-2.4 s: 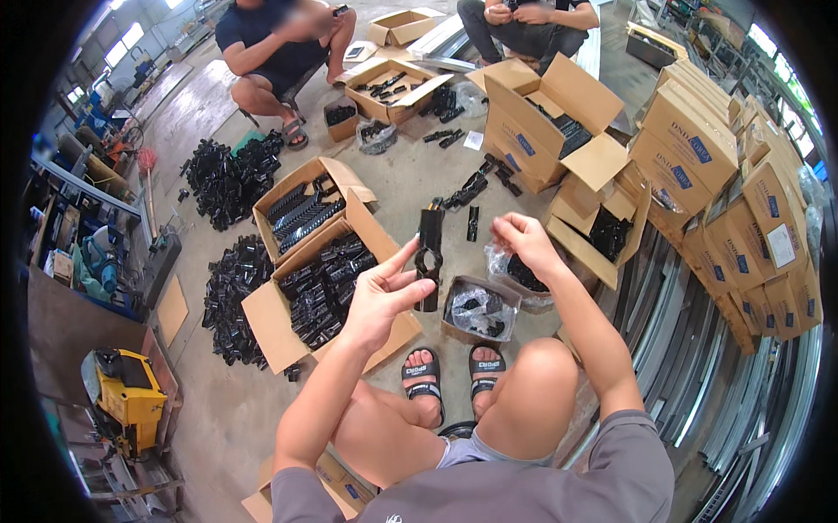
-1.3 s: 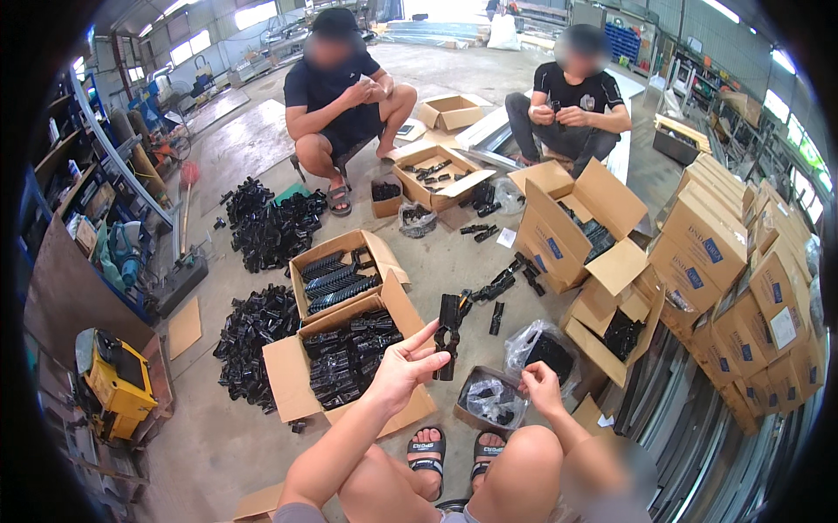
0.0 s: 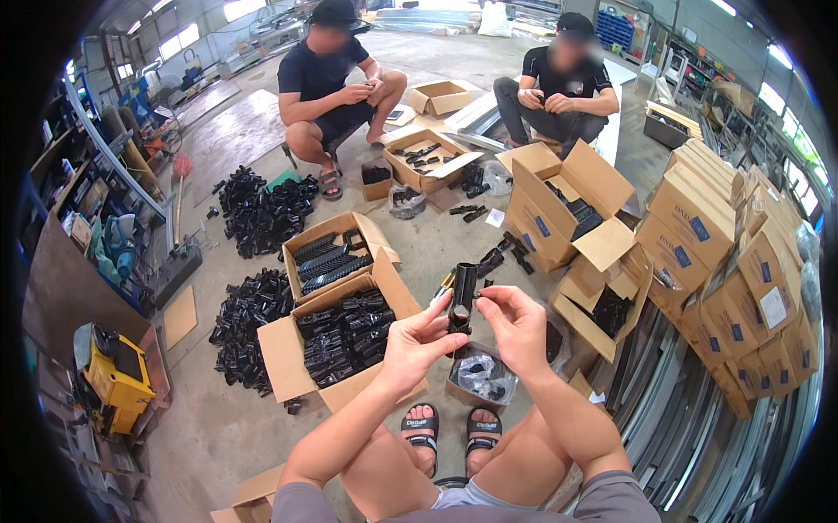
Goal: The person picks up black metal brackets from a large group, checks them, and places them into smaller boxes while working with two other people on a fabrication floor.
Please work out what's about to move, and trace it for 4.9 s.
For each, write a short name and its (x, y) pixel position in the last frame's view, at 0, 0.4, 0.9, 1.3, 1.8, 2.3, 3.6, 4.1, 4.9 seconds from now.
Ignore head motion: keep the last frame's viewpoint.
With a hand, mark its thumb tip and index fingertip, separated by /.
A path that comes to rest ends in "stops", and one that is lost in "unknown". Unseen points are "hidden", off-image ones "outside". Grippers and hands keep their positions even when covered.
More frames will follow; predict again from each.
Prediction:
left hand: (464, 339)/(451, 290) (472, 345)/(463, 294) (473, 347)/(465, 294) (467, 345)/(462, 300) (472, 347)/(463, 294) (470, 344)/(461, 293) (297, 328)/(297, 305) (338, 331)/(331, 316) (449, 304)/(444, 300)
right hand: (480, 301)/(482, 294) (489, 296)/(489, 311) (487, 308)/(491, 306) (490, 306)/(490, 304) (493, 307)/(495, 305) (491, 307)/(489, 306) (484, 318)/(488, 341) (539, 285)/(535, 305) (508, 312)/(507, 325)

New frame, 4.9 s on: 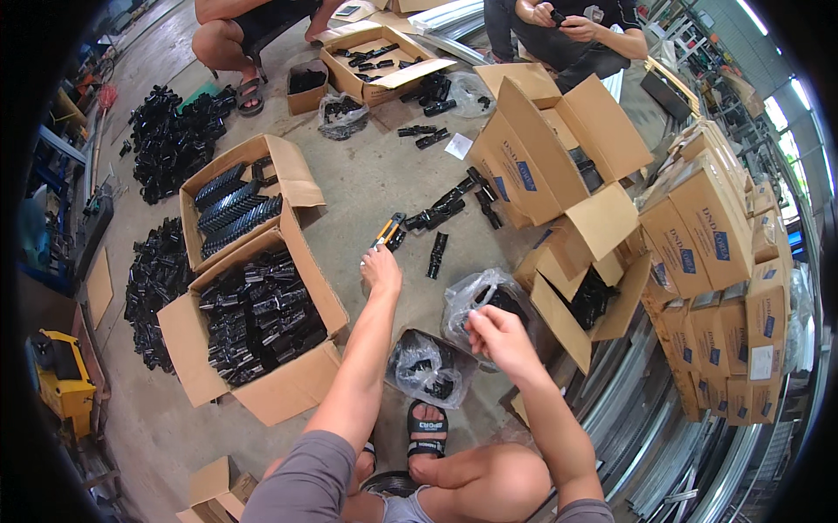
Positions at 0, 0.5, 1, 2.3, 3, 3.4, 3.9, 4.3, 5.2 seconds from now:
black metal bracket: (436, 255) (434, 255) (419, 264) (403, 297) (405, 294) (416, 291) (402, 319) (414, 343) (427, 360)
bunch of black metal brackets: (443, 208) (443, 208) (443, 208) (433, 212) (412, 236) (408, 243) stops
left hand: (385, 259)/(379, 253) (388, 273)/(377, 261) (420, 264)/(428, 281) (417, 316)/(400, 323) (418, 312)/(400, 318) (434, 313)/(415, 317) (389, 321)/(393, 334) (394, 366)/(397, 350) (416, 398)/(401, 351)
right hand: (469, 312)/(465, 328) (430, 268)/(447, 270) (417, 281)/(427, 284) (461, 198)/(482, 184) (461, 237)/(465, 225) (464, 257)/(465, 252) (431, 288)/(421, 296) (426, 354)/(442, 324) (472, 319)/(456, 307)

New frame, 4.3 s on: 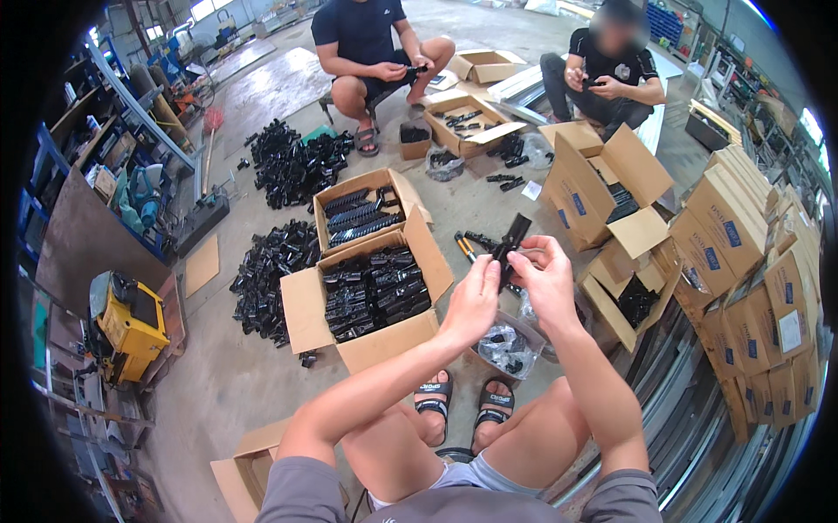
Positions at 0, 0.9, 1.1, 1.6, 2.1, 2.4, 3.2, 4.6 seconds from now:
black metal bracket: (508, 251) (511, 292) (512, 280) (517, 286) (516, 287) (509, 291) (465, 254) (457, 307)
left hand: (496, 264)/(496, 270) (502, 324)/(494, 293) (504, 313)/(500, 286) (512, 323)/(511, 297) (507, 327)/(503, 291) (505, 328)/(505, 295) (470, 288)/(456, 239) (441, 330)/(454, 294)
right hand: (514, 254)/(522, 244) (541, 266)/(531, 263) (542, 261)/(535, 256) (532, 269)/(532, 256) (529, 277)/(531, 257) (524, 278)/(527, 258) (568, 325)/(567, 325) (555, 334)/(555, 329)

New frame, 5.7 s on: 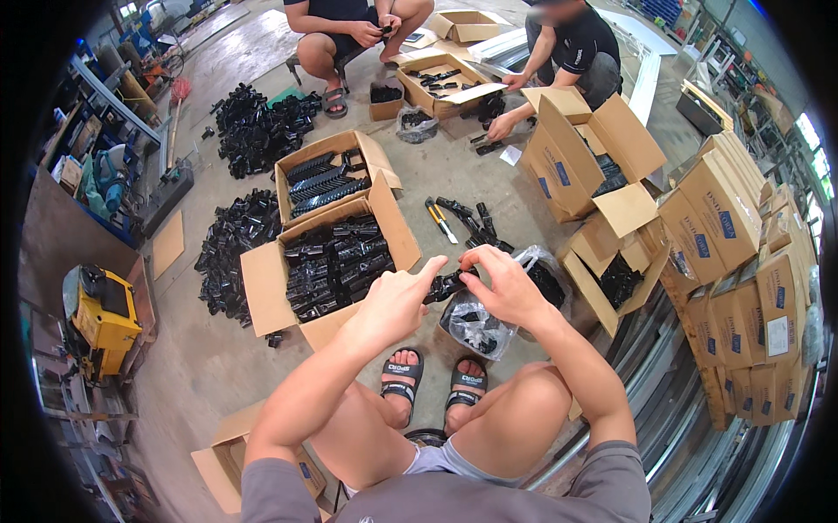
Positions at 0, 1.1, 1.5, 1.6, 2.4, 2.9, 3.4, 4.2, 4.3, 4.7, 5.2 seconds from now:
black metal bracket: (445, 285) (438, 248) (442, 252) (432, 252) (427, 239) (457, 246) (473, 248) (469, 248) (469, 247) (470, 249) (474, 253)
left hand: (423, 309)/(442, 257) (427, 290)/(424, 231) (429, 288)/(427, 232) (424, 289)/(422, 233) (422, 276)/(415, 216) (455, 288)/(443, 219) (468, 290)/(455, 222) (463, 293)/(453, 225) (464, 293)/(454, 225) stops
right hand: (465, 278)/(468, 267) (479, 342)/(480, 341) (473, 344)/(478, 344) (469, 343)/(473, 343) (509, 264)/(509, 256) (486, 246)/(491, 231) (497, 246)/(503, 234) (493, 249)/(497, 236) (494, 250)/(498, 235) (492, 250)/(498, 237) (501, 247)/(501, 252)

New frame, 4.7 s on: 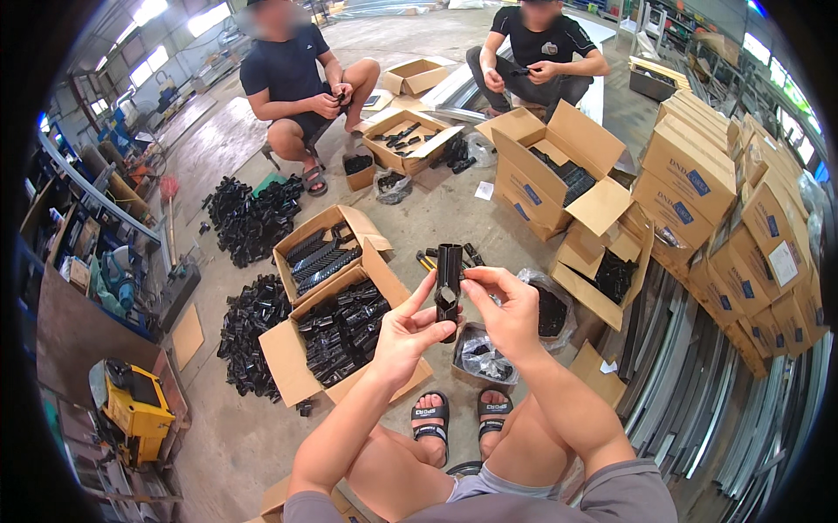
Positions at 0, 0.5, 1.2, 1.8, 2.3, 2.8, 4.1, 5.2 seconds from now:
black metal bracket: (448, 289) (453, 291) (440, 294) (457, 297) (446, 296) (437, 310) (447, 318) (423, 338)
left hand: (452, 328)/(432, 272) (456, 331)/(437, 274) (443, 336)/(425, 280) (435, 327)/(450, 293) (416, 292)/(385, 256) (437, 308)/(445, 295) (455, 347)/(450, 312) (418, 359)/(420, 327)
right hand: (466, 284)/(469, 272) (471, 280)/(475, 284) (460, 290)/(461, 286) (490, 271)/(481, 304) (458, 301)/(454, 284) (449, 309)/(451, 283) (451, 307)/(449, 289) (527, 314)/(531, 313)

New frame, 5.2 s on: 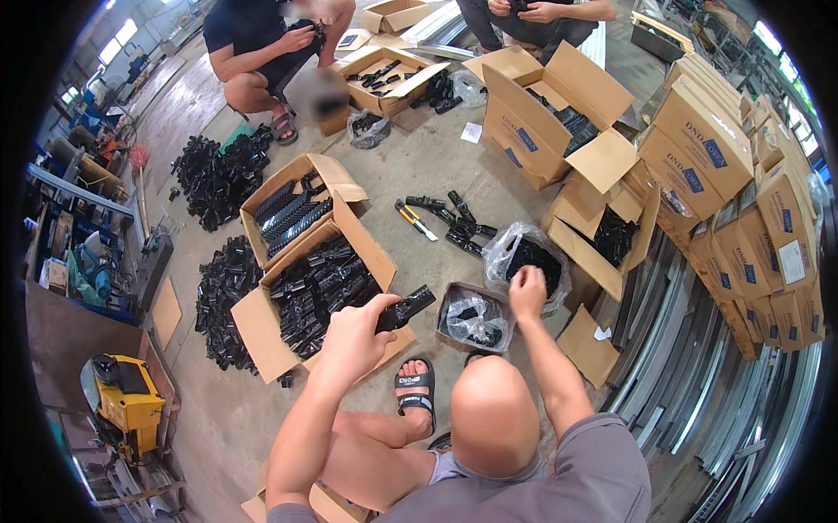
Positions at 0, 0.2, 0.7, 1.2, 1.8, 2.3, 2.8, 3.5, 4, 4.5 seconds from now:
black metal bracket: (399, 312) (402, 307) (414, 301) (427, 303) (430, 298) (422, 296) (414, 283) (424, 275) (422, 278) (422, 283)
left hand: (395, 338)/(396, 299) (393, 335)/(395, 299) (401, 324)/(405, 289) (405, 325)/(414, 294) (415, 316)/(421, 282) (411, 316)/(415, 280) (412, 316)/(416, 263) (419, 315)/(415, 253) (418, 314)/(417, 255) (423, 319)/(416, 256)
right hand: (517, 273)/(521, 271) (524, 279)/(532, 269) (528, 266)/(535, 260) (531, 257)/(536, 255) (449, 285)/(448, 277) (434, 279)/(437, 272) (443, 270)/(435, 245) (453, 259)/(444, 236) (454, 259)/(446, 233) (448, 258)/(439, 235)

